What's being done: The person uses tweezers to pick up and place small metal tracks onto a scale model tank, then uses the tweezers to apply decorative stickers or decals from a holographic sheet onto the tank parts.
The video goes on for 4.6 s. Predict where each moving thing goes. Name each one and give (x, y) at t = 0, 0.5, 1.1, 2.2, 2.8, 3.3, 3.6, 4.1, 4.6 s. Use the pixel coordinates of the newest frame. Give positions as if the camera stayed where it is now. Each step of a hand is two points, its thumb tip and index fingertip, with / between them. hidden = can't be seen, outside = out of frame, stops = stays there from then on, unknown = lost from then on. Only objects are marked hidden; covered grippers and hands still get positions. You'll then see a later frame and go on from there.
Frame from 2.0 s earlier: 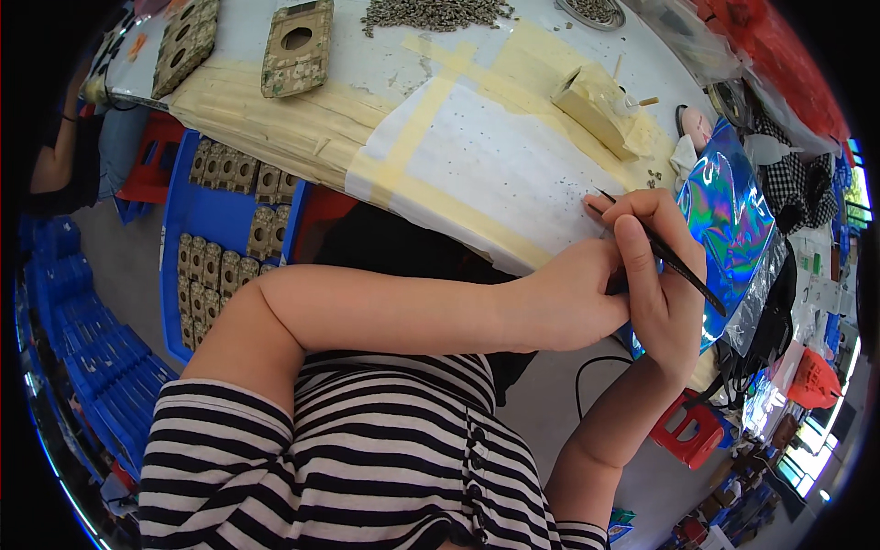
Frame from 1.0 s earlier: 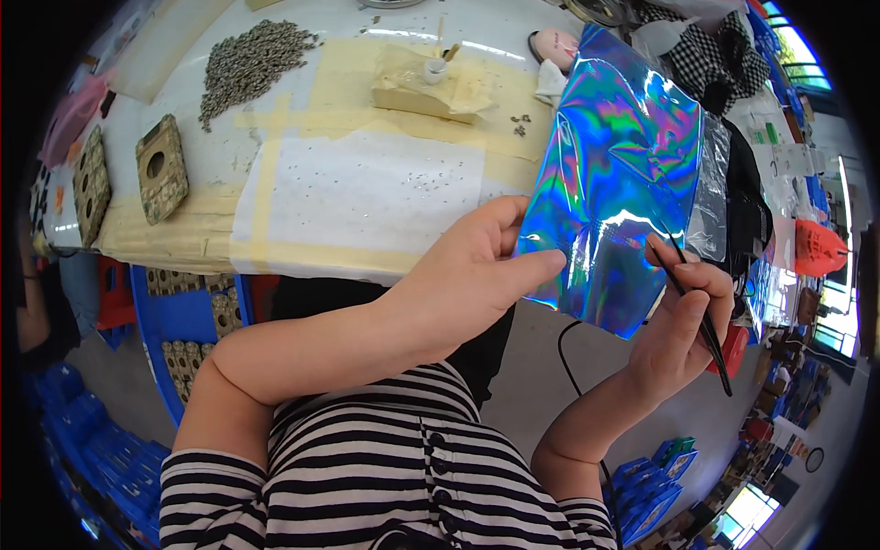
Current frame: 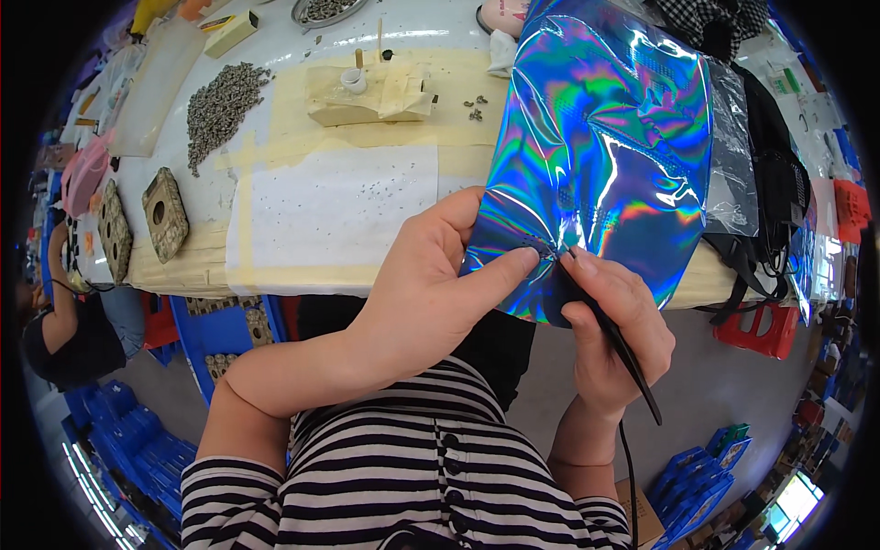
black tweezers: (613, 337) (605, 337) (582, 353) (598, 347) (508, 174) (515, 184) (559, 213) (626, 344) (613, 344)
blue holographic sheet: (600, 159) (596, 160) (594, 161) (591, 150) (600, 105) (596, 106) (600, 106) (596, 151) (600, 157)
left hand: (536, 259)/(544, 212) (532, 260)/(541, 210) (534, 257)/(538, 210) (538, 254)/(546, 210) (544, 264)/(544, 195) (539, 263)/(551, 192) (547, 259)/(560, 212) (538, 248)/(547, 197) (535, 249)/(537, 190)
right hand: (548, 302)/(574, 266) (546, 297)/(568, 262) (533, 297)/(554, 265) (517, 299)/(535, 259) (431, 195)/(444, 179) (429, 194)/(437, 172) (485, 199)/(481, 162) (564, 315)/(595, 270) (549, 311)/(575, 268)

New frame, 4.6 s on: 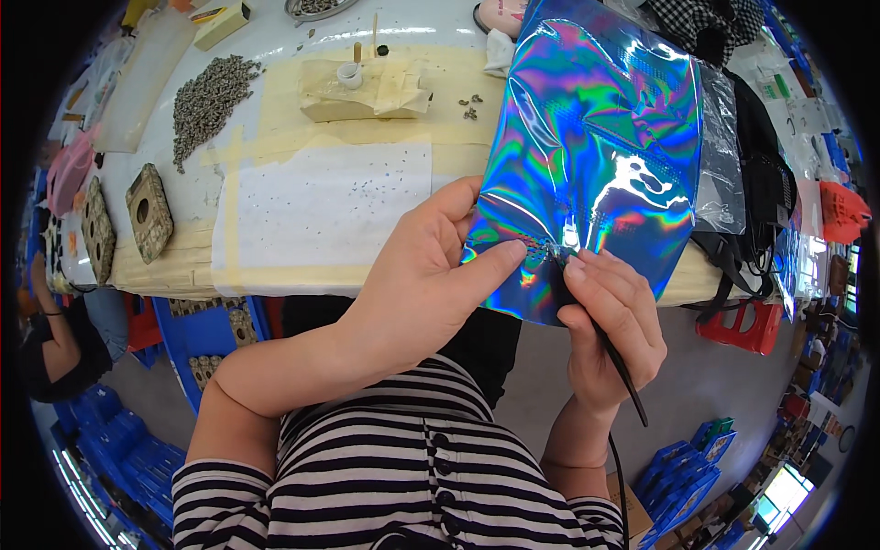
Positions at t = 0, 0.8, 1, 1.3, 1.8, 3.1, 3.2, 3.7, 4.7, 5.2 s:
black tweezers: (606, 342) (595, 348) (594, 347) (532, 196) (505, 178) (672, 270) (696, 298) (686, 320) (822, 343) (846, 337)
blue holographic sheet: (595, 159) (593, 158) (589, 151) (595, 119) (596, 105) (584, 150) (584, 150) (589, 160) (707, 206) (823, 327)
left hand: (529, 249)/(530, 190) (530, 246)/(529, 189) (529, 249)/(538, 196) (526, 253)/(538, 209) (536, 260)/(536, 194) (354, 201)/(350, 195) (376, 213)/(370, 209) (461, 207)/(465, 182) (562, 212)/(572, 200) unknown
right hand: (542, 310)/(568, 268) (536, 316)/(560, 275) (521, 307)/(541, 268) (444, 198)/(453, 177) (436, 188)/(442, 165) (664, 255)/(634, 208) (704, 290)/(674, 242) (684, 265)/(690, 276) (820, 279)/(823, 291) unknown

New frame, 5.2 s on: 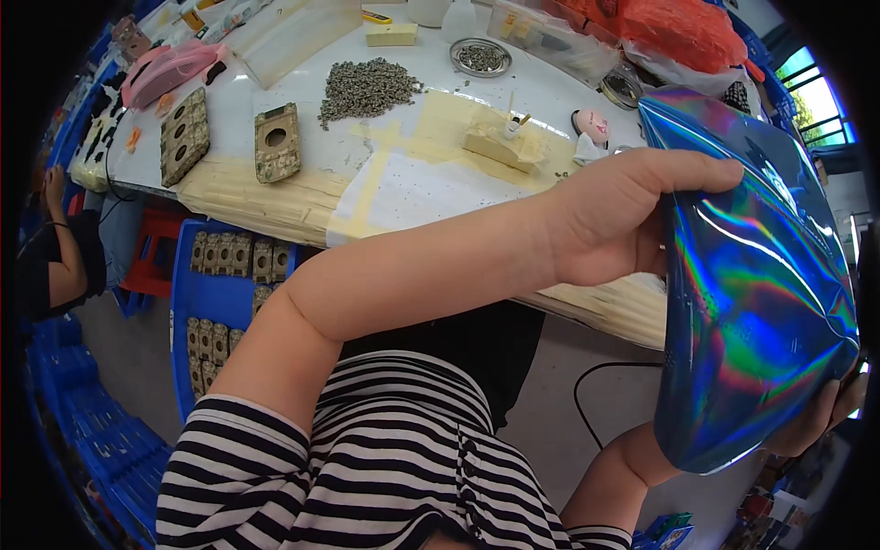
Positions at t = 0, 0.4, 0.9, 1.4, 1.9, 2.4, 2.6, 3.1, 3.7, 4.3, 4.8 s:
black tweezers: (797, 342) (811, 334) (729, 328) (701, 353) (810, 294) outside outside (448, 13) (504, 122) (553, 214) (492, 284)
blue holographic sheet: (753, 282) (737, 208) (663, 245) (642, 261) (668, 132) (331, 85) (328, 124) (339, 130) (356, 183) (377, 183) (368, 197)
left hand: (736, 159)/(744, 185) (750, 148)/(737, 137) (680, 239)/(677, 215) (638, 281)/(639, 254) (655, 65)/(665, 59) (218, 131)/(231, 89) (271, 181)/(286, 145) (259, 176)/(277, 140) (280, 219)/(294, 186) (340, 230)/(359, 206) (303, 203)/(338, 182)
right hand: (769, 331)/(818, 340) (811, 293)/(817, 301) (726, 287)/(732, 305) (709, 314)/(710, 332) (805, 231)/(813, 241) outside (382, 7)/(391, 4) (404, 34)/(426, 32) (448, 105)/(482, 84) (513, 164)/(541, 164) (416, 308)/(474, 267)

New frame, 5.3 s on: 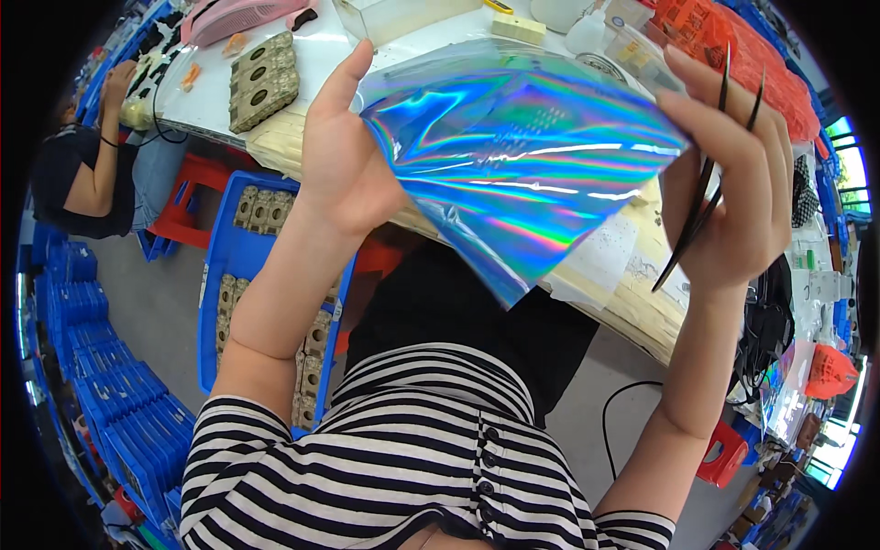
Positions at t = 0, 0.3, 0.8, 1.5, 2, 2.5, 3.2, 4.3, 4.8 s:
black tweezers: (711, 186) (770, 127) (659, 95) (641, 228) (632, 276) (613, 293) (594, 238) (594, 238) (580, 277)
blue holographic sheet: (520, 158) (580, 51) (409, 44) (436, 137) (446, 166) (443, 171) (432, 176) stops
left hand: (369, 52)/(457, 48) outside (284, 28)/(355, 0) (475, 175)/(475, 144) (503, 246)/(513, 225) (513, 245)/(513, 223) (513, 259)/(518, 225) (517, 242)/(515, 191) (519, 239)/(514, 188)
right hand: (682, 113)/(679, 93) (722, 33)/(728, 13) (632, 44)/(630, 19) (593, 192)/(626, 185) (590, 243)/(618, 239) (571, 283)/(614, 225) (547, 229)/(562, 219) (545, 228)/(561, 220) (533, 264)/(562, 241)

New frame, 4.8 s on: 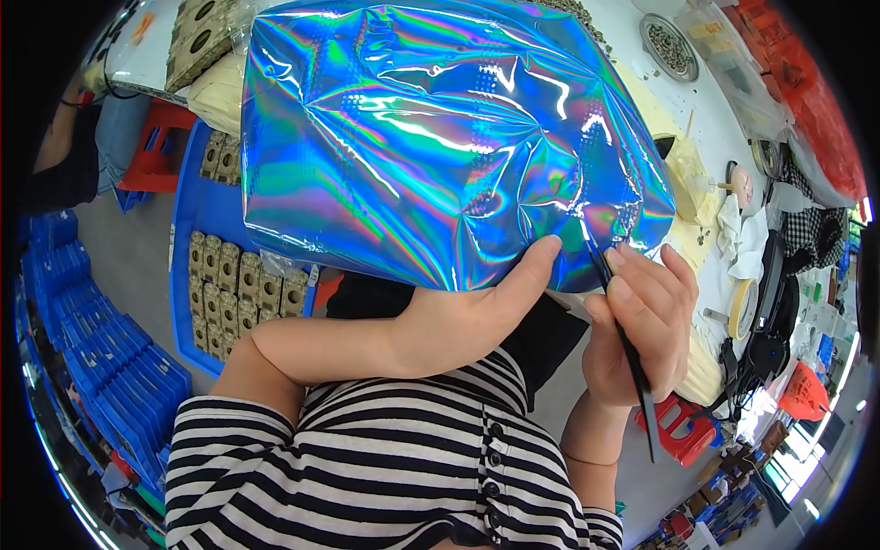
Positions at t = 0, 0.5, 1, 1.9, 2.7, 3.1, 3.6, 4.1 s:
black tweezers: (623, 334) (622, 335) (638, 314) (649, 313) (661, 315) (656, 307) stops
left hand: (551, 250)/(557, 179) (556, 254)/(559, 209) (554, 258)/(563, 221) (555, 273)/(562, 227) (550, 279)/(557, 235) (556, 267)/(558, 209) (556, 273)/(562, 229) (558, 266)/(562, 215)
right hand: (566, 295)/(613, 283) (568, 288)/(594, 263) (574, 263)/(594, 243) (586, 257)/(603, 244) (595, 254)/(609, 239) (589, 246)/(601, 232) stops

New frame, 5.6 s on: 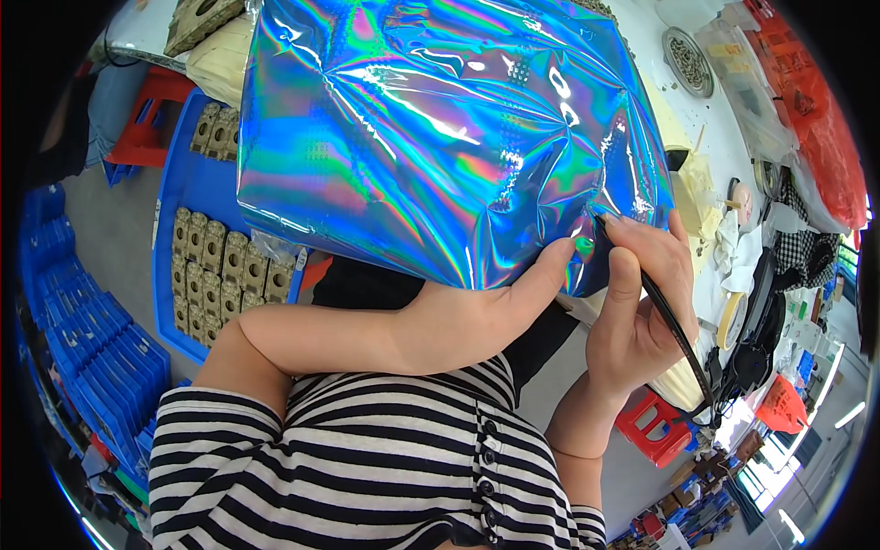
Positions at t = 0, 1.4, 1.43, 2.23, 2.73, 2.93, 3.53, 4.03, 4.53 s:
left hand: (566, 259)/(584, 215) (567, 268)/(580, 228) (568, 268)/(582, 228) (569, 269)/(580, 216) (567, 272)/(576, 232) (571, 269)/(583, 222) (565, 257)/(577, 181) (566, 276)/(584, 230) (568, 276)/(578, 227)
right hand: (603, 242)/(613, 231) (616, 237)/(623, 231) (618, 237)/(624, 231) (621, 233)/(623, 224) stops

